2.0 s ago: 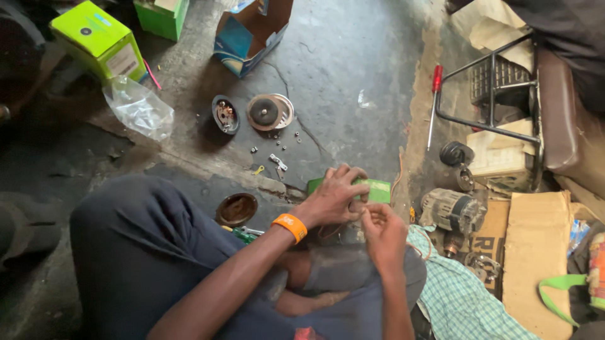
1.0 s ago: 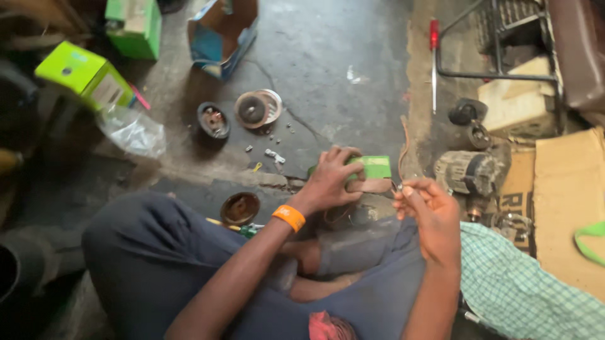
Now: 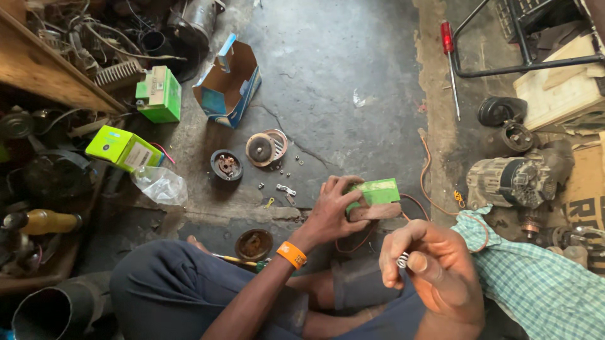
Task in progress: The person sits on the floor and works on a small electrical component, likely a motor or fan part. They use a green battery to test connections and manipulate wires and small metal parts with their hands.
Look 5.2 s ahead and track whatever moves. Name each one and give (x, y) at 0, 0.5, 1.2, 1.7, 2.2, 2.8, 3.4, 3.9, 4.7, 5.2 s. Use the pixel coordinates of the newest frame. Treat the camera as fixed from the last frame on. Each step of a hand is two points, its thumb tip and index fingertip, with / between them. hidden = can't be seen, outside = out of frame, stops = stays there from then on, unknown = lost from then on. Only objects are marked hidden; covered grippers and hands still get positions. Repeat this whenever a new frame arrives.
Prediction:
small metal spring: (403, 260) (409, 213) hidden hidden hidden hidden hidden hidden hidden (379, 251)
left hand: (364, 223)/(360, 201) (366, 223)/(362, 201) (366, 221)/(364, 201) (381, 228)/(381, 202) outside outside (353, 237)/(357, 214) (360, 226)/(361, 210) stops
right hand: (418, 258)/(396, 253) (421, 221)/(415, 212) (387, 210)/(390, 206) (392, 209)/(399, 210) (387, 209)/(392, 211) (388, 211)/(394, 214) (384, 212)/(390, 216) (372, 222)/(376, 219) (376, 218)/(381, 217) (388, 251)/(381, 249)

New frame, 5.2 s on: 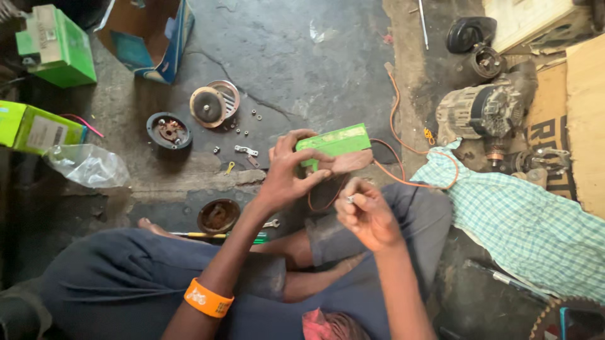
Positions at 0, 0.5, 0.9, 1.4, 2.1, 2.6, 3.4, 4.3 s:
black round horn housing: (169, 131) (169, 131) (169, 131) (169, 131) (169, 131) (169, 131) (169, 131) (178, 118)
small metal spring: (350, 199) (342, 187) (311, 235) (274, 206) (233, 173) (242, 171) stops
left hand: (328, 180)/(329, 161) (328, 178)/(328, 160) (328, 182)/(328, 165) (336, 177)/(336, 156) (339, 171)/(333, 151) (283, 120)/(270, 93) (112, 291)/(90, 289) (166, 116)/(152, 113)
right hand: (360, 197)/(352, 196) (350, 188)/(343, 186) (317, 233)/(313, 233) (252, 192)/(252, 182) (240, 182)/(239, 169) (342, 229)/(346, 212) (420, 211)/(446, 189) (453, 217)/(464, 203)

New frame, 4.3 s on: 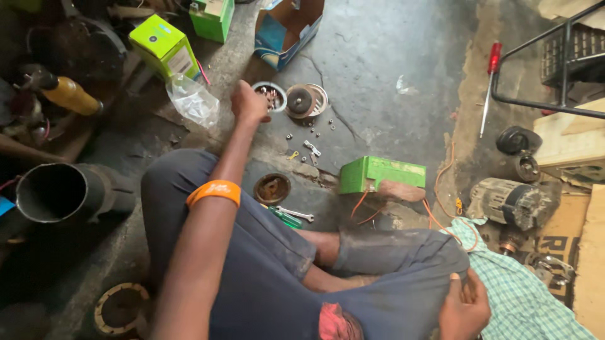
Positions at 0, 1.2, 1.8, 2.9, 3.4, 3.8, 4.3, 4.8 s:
black round horn housing: (269, 97) (306, 102) (310, 125) (323, 134) (322, 153) (323, 160) (290, 111) (291, 114)
small metal spring: (303, 159) hidden (344, 143) (333, 137) (331, 149) (342, 154) hidden hidden
left hand: (263, 91)/(253, 85) (284, 85)/(291, 78) (302, 109)/(310, 110) (321, 117)/(325, 116) (327, 135)/(325, 142) (329, 149)/(330, 155) (288, 96)/(292, 96) (283, 97)/(285, 97)
right hand: (454, 277)/(468, 270) (294, 167)/(295, 163) (340, 143)/(344, 137) (341, 146)/(347, 133) (343, 146)/(345, 138) (346, 143)/(347, 137) (313, 150)/(311, 145) (297, 159)/(303, 150)

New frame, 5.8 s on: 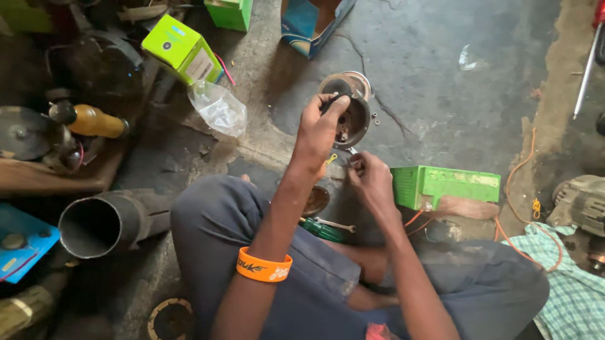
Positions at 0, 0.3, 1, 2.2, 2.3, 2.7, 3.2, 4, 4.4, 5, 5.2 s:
black round horn housing: (345, 121) (349, 125) (371, 143) (384, 158) (384, 159) (384, 163) (376, 158) (346, 119) (352, 124) (358, 130) (364, 136)
small metal spring: hidden hidden (377, 127) (392, 145) (392, 145) (389, 148) (371, 131) (341, 102) (348, 107) (355, 114) (363, 121)
yellow ring-ended tab: (332, 159) (332, 159) hidden hidden hidden hidden hidden hidden hidden hidden (382, 167)
small brown contact strip: (352, 165) (388, 163) (394, 154) hidden hidden hidden hidden hidden hidden hidden hidden
left hand: (343, 101)/(342, 102) (344, 99)/(345, 106) (362, 111)/(375, 126) (379, 152)/(390, 148) (378, 155)/(389, 148) (377, 160)/(386, 149) (380, 149)/(383, 149) (339, 110)/(342, 106) (340, 107)/(347, 110) (345, 114)/(352, 120) (354, 127)/(363, 118)
right hand: (352, 168)/(353, 159) (384, 165)/(380, 156) (398, 158)/(398, 145) (393, 154)/(405, 143) (406, 150)/(414, 142) (412, 151)/(414, 143) (402, 149)/(404, 140) (332, 167)/(330, 154) (349, 165)/(353, 162) (394, 157)/(384, 147) (392, 162)/(381, 154)

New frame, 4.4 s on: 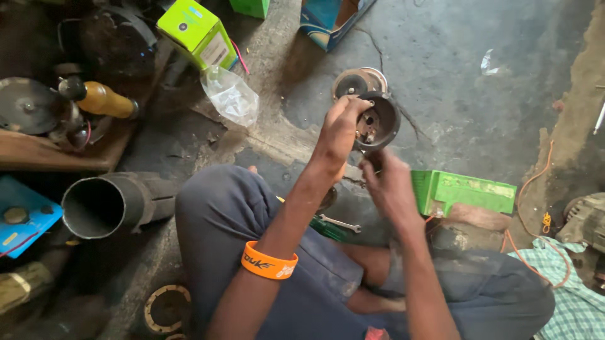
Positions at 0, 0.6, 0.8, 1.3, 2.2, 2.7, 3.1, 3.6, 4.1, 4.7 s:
black round horn housing: (373, 121) (379, 128) (384, 134) (393, 139) (403, 155) (406, 156) (404, 155) (398, 154) (376, 119) (388, 119)
small metal spring: (372, 103) (378, 111) (384, 118) (395, 122) (410, 140) (414, 143) (410, 141) (403, 139) (374, 102) (386, 101)
yellow ring-ended tab: hidden hidden (403, 167) (400, 164) (393, 158) (403, 151) (397, 150) (392, 147) (386, 133) (377, 114)
left hand: (363, 103)/(369, 106) (368, 110)/(374, 116) (375, 124)/(384, 116) (384, 137)/(396, 127) (397, 143)/(408, 144) (399, 155)/(410, 144) (395, 155)/(401, 136) (392, 150)/(401, 141) (369, 117)/(374, 101) (379, 120)/(389, 105)
right hand: (365, 162)/(368, 159) (416, 159)/(406, 148) (413, 164)/(403, 155) (417, 162)/(414, 155) (408, 158)/(411, 149) (409, 155)/(417, 151) (433, 151)/(437, 145) (434, 150)/(437, 143) (430, 150)/(433, 139) (410, 153)/(412, 145)

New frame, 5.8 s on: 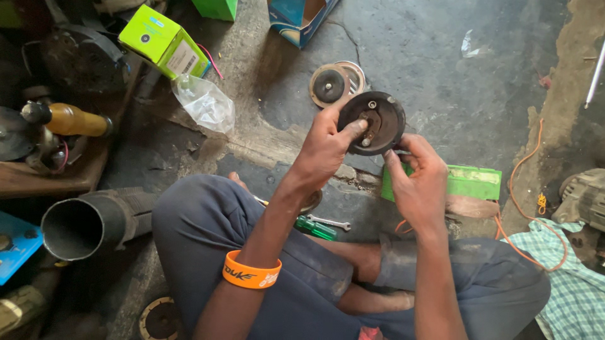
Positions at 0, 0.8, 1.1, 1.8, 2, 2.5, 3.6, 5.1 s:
black round horn housing: (372, 123) (374, 122) (371, 122) (379, 123) (379, 123) (378, 125) (378, 128) (380, 136)
small metal spring: (372, 104) (373, 103) (369, 103) (378, 105) (378, 105) (378, 107) (379, 111) (384, 123)
yellow ring-ended tab: hidden hidden (354, 131) (365, 122) (366, 123) (364, 126) hidden (375, 132)
left hand: (367, 122)/(376, 104) (364, 120)/(376, 100) (360, 113)/(374, 101) (363, 134)/(380, 105) (364, 135)/(381, 105) (361, 132)/(381, 109) (369, 128)/(380, 107) (372, 138)/(385, 120)
right hand: (388, 152)/(390, 138) (388, 152)/(391, 140) (386, 152)/(389, 140) (391, 153)/(394, 141) (391, 154)/(393, 141) (391, 153)/(393, 139) (403, 149)/(404, 137) (388, 145)/(385, 130)

